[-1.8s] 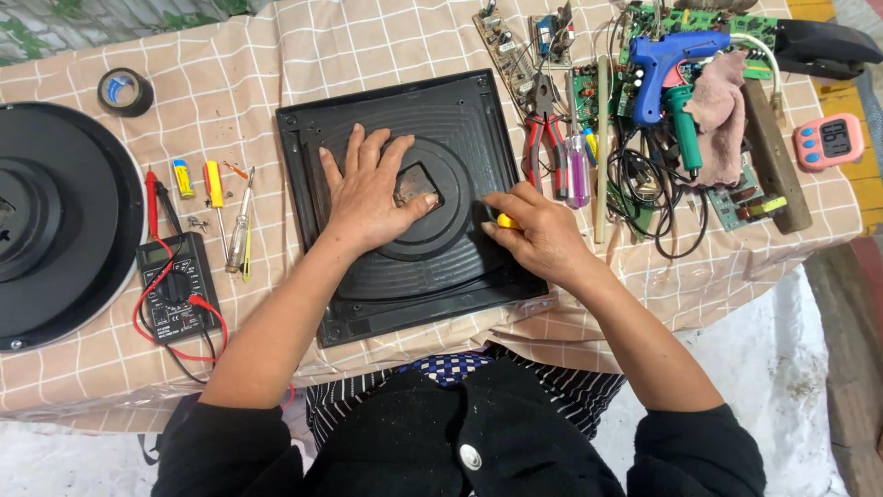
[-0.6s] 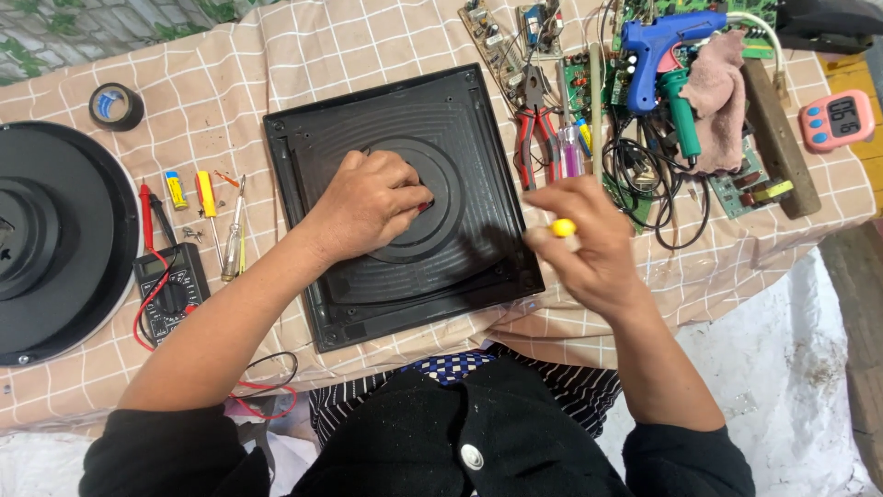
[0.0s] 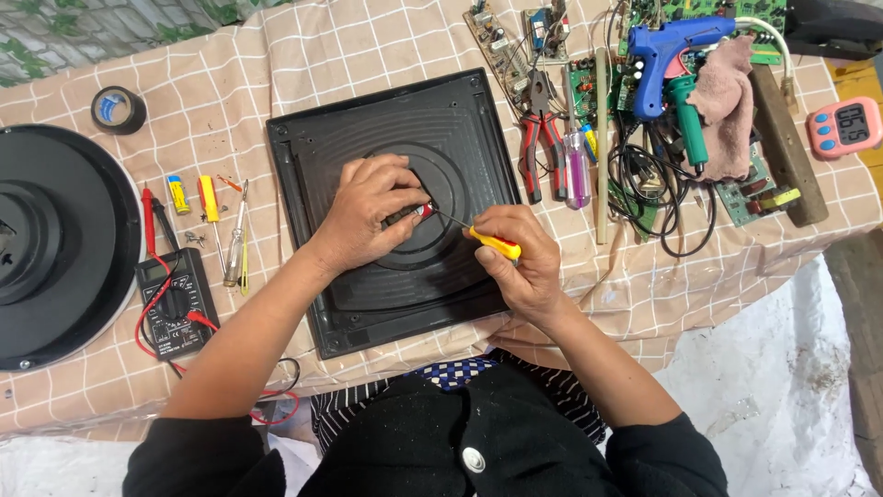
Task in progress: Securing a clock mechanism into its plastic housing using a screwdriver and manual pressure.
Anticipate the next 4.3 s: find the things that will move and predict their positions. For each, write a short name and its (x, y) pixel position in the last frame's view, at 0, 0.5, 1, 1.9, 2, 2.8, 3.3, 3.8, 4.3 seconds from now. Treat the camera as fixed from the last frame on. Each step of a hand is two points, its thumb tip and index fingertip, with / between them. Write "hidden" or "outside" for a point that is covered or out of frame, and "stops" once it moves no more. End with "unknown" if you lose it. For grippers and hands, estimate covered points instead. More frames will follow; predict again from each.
yellow-handled screwdriver: (491, 243) (498, 238) (505, 230) (484, 232) (484, 232) (536, 236) (534, 236) (522, 241) (493, 228)
left hand: (424, 217)/(426, 204) (424, 216)/(425, 202) (424, 219)/(419, 206) (413, 221)/(404, 212) (411, 221)/(406, 219) (402, 225)/(403, 212) (395, 233)/(392, 225) (395, 232)/(391, 224) (391, 235)/(392, 216)
right hand: (482, 247)/(477, 227) (496, 242)/(484, 225) (511, 232)/(496, 219) (470, 234)/(466, 219) (470, 234)/(466, 219) (531, 243)/(519, 222) (533, 240)/(519, 224) (516, 246)/(507, 229) (484, 231)/(477, 218)

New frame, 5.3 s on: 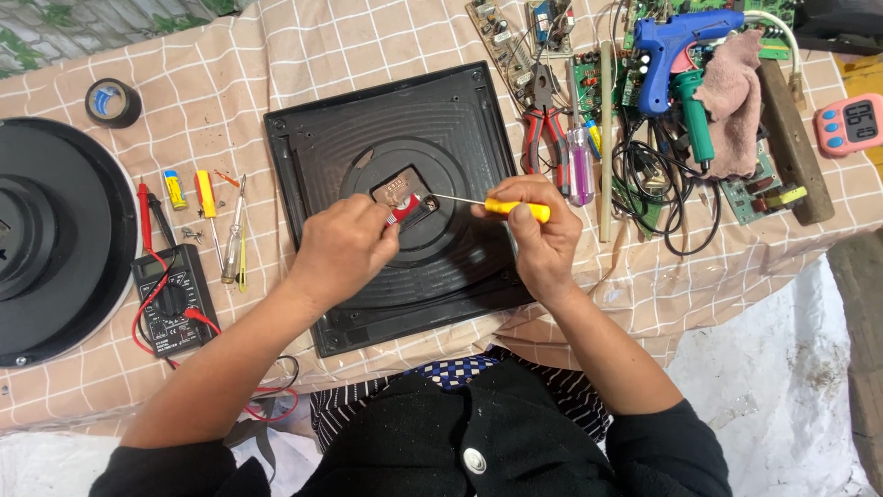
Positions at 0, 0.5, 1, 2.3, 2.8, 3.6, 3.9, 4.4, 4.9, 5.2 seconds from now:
yellow-handled screwdriver: (515, 208) (428, 212) (388, 207) (375, 209) (375, 197) (391, 181) (467, 167) (514, 218) (509, 216) (450, 246)
red AA battery: (404, 210) (388, 224) hidden hidden hidden hidden (416, 215) stops
left hand: (401, 225)/(384, 220) (386, 237)/(369, 230) (387, 238)/(372, 229) (390, 236)/(377, 230) (386, 230)/(371, 233) (407, 227)/(395, 228) (400, 229)/(387, 226) (401, 233)/(395, 222) (405, 228)/(419, 210) (405, 232)/(418, 180)
right hand: (522, 203)/(502, 198) (397, 226)/(416, 214) (356, 221)/(390, 209) (350, 228)/(379, 208) (346, 216)/(381, 197) (359, 200)/(395, 187) (417, 175)/(452, 169) (495, 224)/(498, 192) (491, 224)/(489, 188) (435, 254)/(423, 214)

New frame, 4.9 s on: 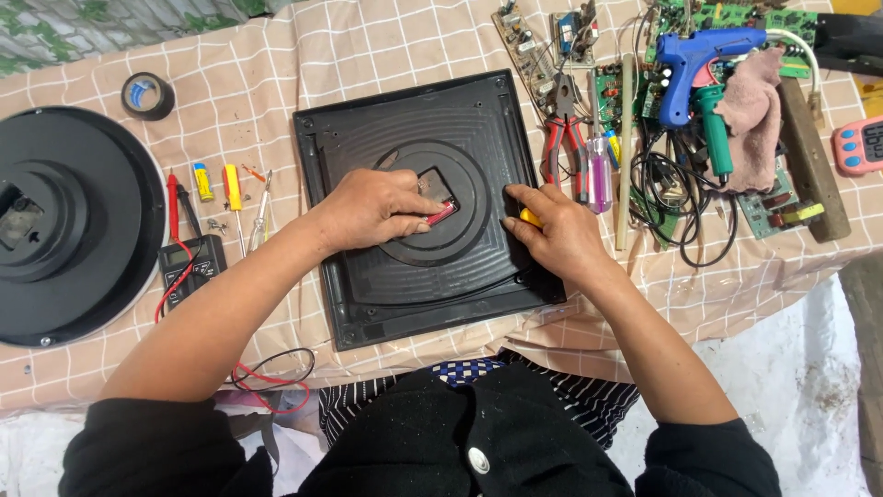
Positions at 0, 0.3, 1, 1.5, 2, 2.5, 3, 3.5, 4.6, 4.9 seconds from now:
yellow-handled screwdriver: (528, 217) (471, 243) (465, 240) (467, 238) (467, 242) (458, 245) (448, 248) (514, 204) (455, 268) (452, 269)
left hand: (428, 224)/(441, 207) (427, 228)/(442, 178) (410, 220)/(429, 188) (422, 225)/(439, 183) (419, 228)/(440, 173) (387, 252)/(394, 223) (421, 277)/(412, 233) (420, 284)/(412, 233) (420, 290)/(415, 230) (422, 293)/(411, 230)
right hand: (510, 225)/(510, 190) (456, 251)/(446, 211) (444, 249)/(438, 203) (445, 253)/(436, 203) (446, 253)/(435, 218) (442, 254)/(432, 215) (436, 258)/(416, 220) (490, 198)/(494, 166) (438, 258)/(426, 222) (436, 258)/(426, 221)

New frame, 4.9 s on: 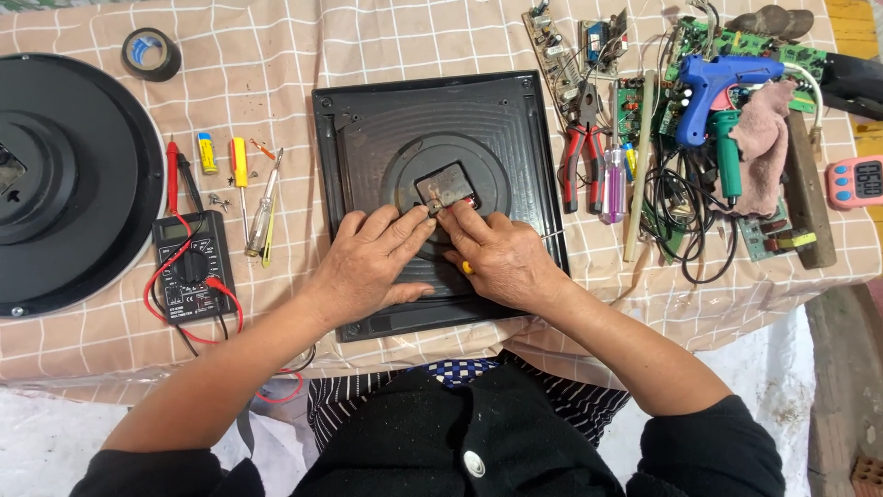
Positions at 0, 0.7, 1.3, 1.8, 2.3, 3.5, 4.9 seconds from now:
yellow-handled screwdriver: (468, 266) (472, 268) (660, 186) (591, 243) (582, 214) hidden (593, 227)
left hand: (436, 289)/(433, 223) (439, 292)/(437, 223) (444, 277)/(436, 219) (378, 249)/(335, 196) (324, 204)/(304, 188) (343, 219)/(358, 202) (341, 236)/(348, 228)
right hand: (451, 254)/(446, 216) (456, 262)/(444, 217) (610, 171)/(617, 157) (572, 234)/(569, 210) (566, 247)/(559, 211) (518, 215)/(517, 208) (471, 215)/(478, 214)

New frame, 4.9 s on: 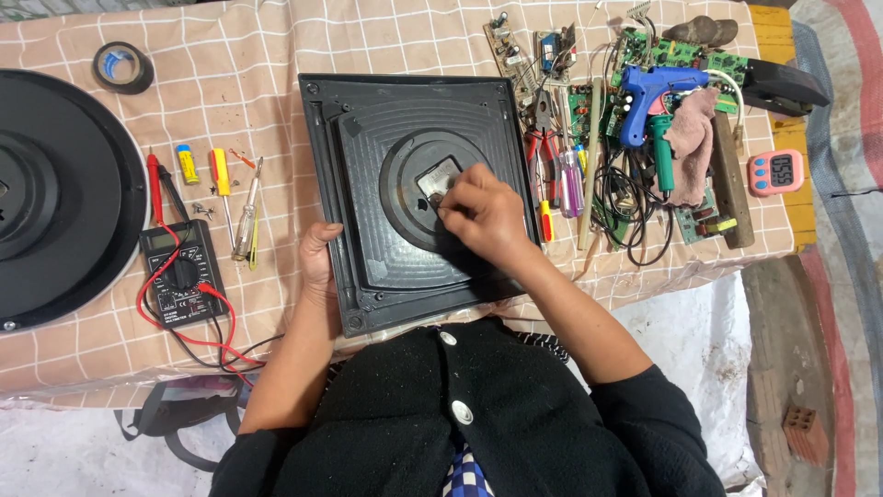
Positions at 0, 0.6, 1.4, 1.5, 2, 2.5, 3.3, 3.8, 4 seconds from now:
left hand: (318, 231)/(325, 223) (317, 227)/(326, 219) (317, 226)/(324, 219) (312, 223)/(319, 215) (325, 204)/(318, 177) (431, 239)/(419, 188) (444, 254)/(447, 196) stops
right hand: (441, 211)/(447, 210) (465, 213)/(459, 201) (445, 241)/(438, 208) (446, 241)/(438, 209) (502, 233)/(510, 203) (488, 250)/(497, 215) stops

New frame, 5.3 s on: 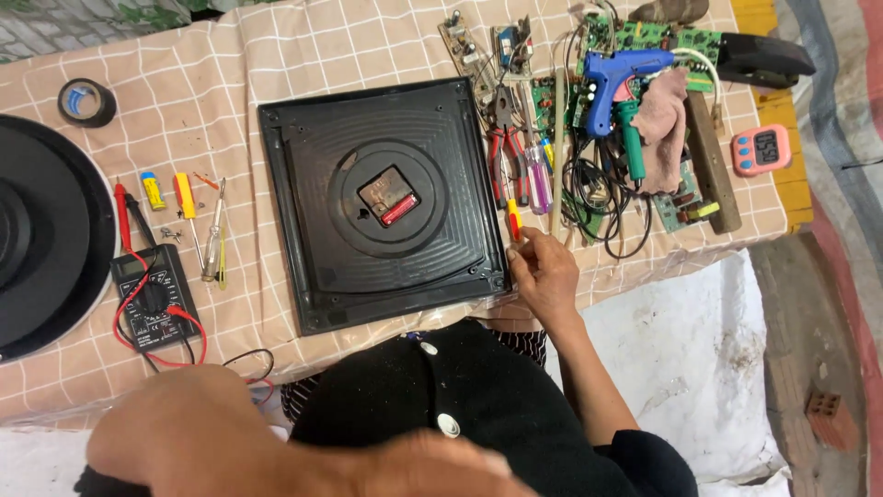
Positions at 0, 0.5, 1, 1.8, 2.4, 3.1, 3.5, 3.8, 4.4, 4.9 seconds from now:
yellow-handled screwdriver: (515, 221) (515, 221) (509, 219) (540, 214) (480, 227) (469, 218) (490, 206) (492, 206) (456, 237) (431, 244)
right hand: (511, 252)/(521, 232) (506, 252)/(520, 220) (505, 247)/(519, 215) (541, 222)/(551, 210) (479, 233)/(492, 224) (466, 222)/(475, 213) (498, 200)/(500, 199) (498, 201)/(501, 198) (439, 240)/(450, 230) (419, 250)/(427, 241)

